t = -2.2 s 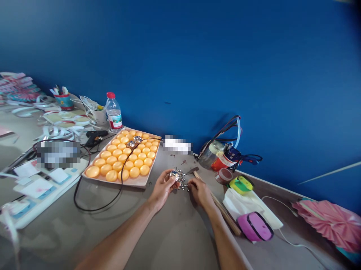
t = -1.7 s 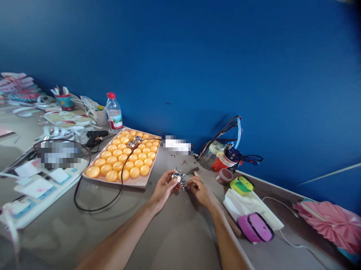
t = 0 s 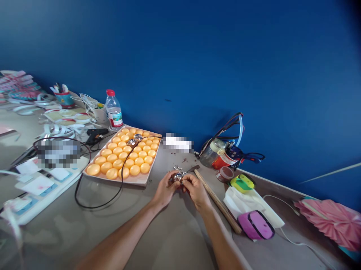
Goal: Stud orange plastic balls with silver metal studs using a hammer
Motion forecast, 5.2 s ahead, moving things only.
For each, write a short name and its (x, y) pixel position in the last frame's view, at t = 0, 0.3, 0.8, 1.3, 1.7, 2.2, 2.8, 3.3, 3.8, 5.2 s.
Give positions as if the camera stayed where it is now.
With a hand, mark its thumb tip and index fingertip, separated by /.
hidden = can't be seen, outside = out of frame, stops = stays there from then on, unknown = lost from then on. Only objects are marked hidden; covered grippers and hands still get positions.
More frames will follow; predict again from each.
orange ball with silver studs: (178, 178) (179, 178) (178, 176) (176, 174) (174, 173) (174, 174) (175, 174) (171, 172) (170, 172) (180, 179)
hammer with wooden handle: (215, 198) (215, 198) (214, 197) (214, 196) (202, 193) (201, 193) (201, 194) (214, 196) stops
left hand: (181, 182)/(180, 174) (181, 183)/(180, 174) (176, 174)/(177, 171) (173, 173)/(174, 169) (171, 171)/(172, 169) (171, 171)/(171, 168) (172, 172)/(171, 169) (167, 168)/(169, 165) (167, 169)/(169, 165) (177, 177)/(180, 172)
right hand: (182, 181)/(184, 181) (182, 180)/(185, 182) (201, 175)/(200, 172) (202, 179)/(200, 178) (191, 180)/(191, 189) (190, 180)/(191, 191) (192, 179)/(191, 189) (202, 178)/(200, 176) (193, 182)/(188, 179) (187, 178)/(188, 178)

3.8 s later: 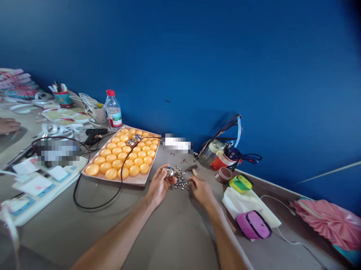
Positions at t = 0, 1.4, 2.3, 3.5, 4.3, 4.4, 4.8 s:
orange ball with silver studs: (170, 173) (179, 179) (178, 181) (176, 175) stops
hammer with wooden handle: (213, 198) (213, 198) (213, 198) (211, 195) (203, 192) stops
left hand: (167, 169)/(168, 166) (177, 177)/(179, 172) (178, 181)/(181, 175) (172, 173)/(176, 167) (173, 174)/(172, 169) stops
right hand: (192, 182)/(187, 180) (187, 178)/(187, 178) (184, 181)/(186, 181) (199, 181)/(199, 178) (194, 177)/(193, 185) (193, 178)/(193, 186) (193, 179)/(194, 188)

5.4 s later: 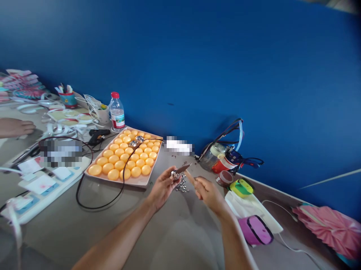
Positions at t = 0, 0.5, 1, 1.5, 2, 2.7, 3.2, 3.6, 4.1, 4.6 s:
hammer with wooden handle: (204, 196) (214, 199) stops
left hand: (175, 177)/(175, 169) (175, 177)/(175, 171) (175, 178)/(173, 167) (178, 181)/(177, 170) (177, 179)/(177, 170) (175, 176)/(176, 169) (176, 177)/(178, 172) stops
right hand: (195, 182)/(196, 190) (202, 182)/(201, 180) (194, 181)/(190, 173) (187, 182)/(182, 181) (188, 181)/(188, 182) (190, 180)/(188, 178) (184, 183)/(185, 184) stops

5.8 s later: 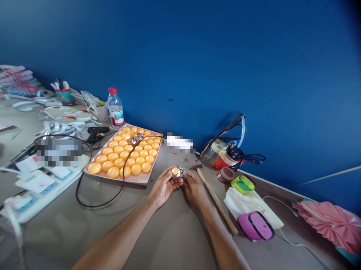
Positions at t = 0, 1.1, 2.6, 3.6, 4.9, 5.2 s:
orange ball with silver studs: (176, 173) (176, 173) (181, 177) (182, 178) (173, 172) (172, 171)
hammer with wooden handle: (214, 197) (214, 197) (214, 197) (214, 197) (204, 193) (206, 195)
left hand: (173, 172)/(175, 168) (175, 172)/(176, 169) (178, 176)/(181, 172) (179, 176)/(182, 173) (169, 168)/(176, 173) (168, 167)/(175, 172)
right hand: (185, 183)/(182, 173) (192, 180)/(187, 179) (186, 181)/(185, 180) (191, 177)/(190, 179) (194, 181)/(190, 184) (195, 183)/(190, 186)

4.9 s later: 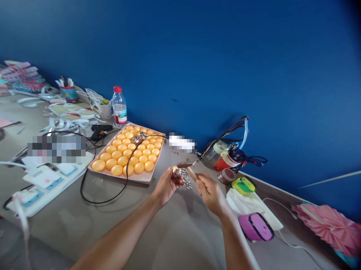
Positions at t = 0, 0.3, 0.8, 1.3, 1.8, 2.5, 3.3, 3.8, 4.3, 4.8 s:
orange ball with silver studs: (177, 172) (175, 171) (174, 170) (174, 171) (176, 171) (177, 172) (178, 173) (179, 174) (181, 176) (183, 178)
hammer with wooden handle: (206, 193) (209, 195) (213, 194) stops
left hand: (172, 167)/(179, 172) (171, 167)/(178, 172) (170, 166)/(177, 172) (173, 168)/(177, 170) (174, 168)/(178, 170) (175, 169)/(180, 170) (176, 170)/(180, 171) (177, 172)/(181, 172) (180, 175)/(182, 170) (182, 176)/(185, 176)
right hand: (198, 181)/(193, 184) (198, 183)/(193, 186) (204, 176)/(202, 173) (198, 178)/(196, 172) (195, 178)/(192, 172) (197, 178)/(194, 179) (196, 180)/(196, 183) (195, 178)/(193, 180) (193, 180)/(193, 179) (188, 182)/(189, 182)

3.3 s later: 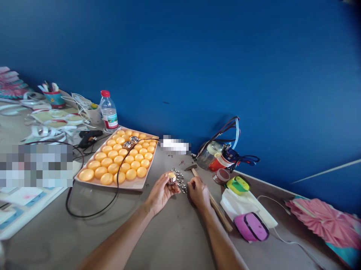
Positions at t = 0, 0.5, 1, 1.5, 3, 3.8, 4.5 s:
left hand: (169, 175)/(174, 176) (170, 177)/(174, 177) (172, 180)/(176, 174) (175, 181)/(178, 181) (170, 176)/(175, 181) stops
right hand: (191, 183)/(191, 186) (189, 181)/(187, 184) (186, 185)/(186, 183) (182, 187)/(182, 187) (185, 188)/(182, 181) (188, 184)/(185, 184) (186, 185)/(182, 185)

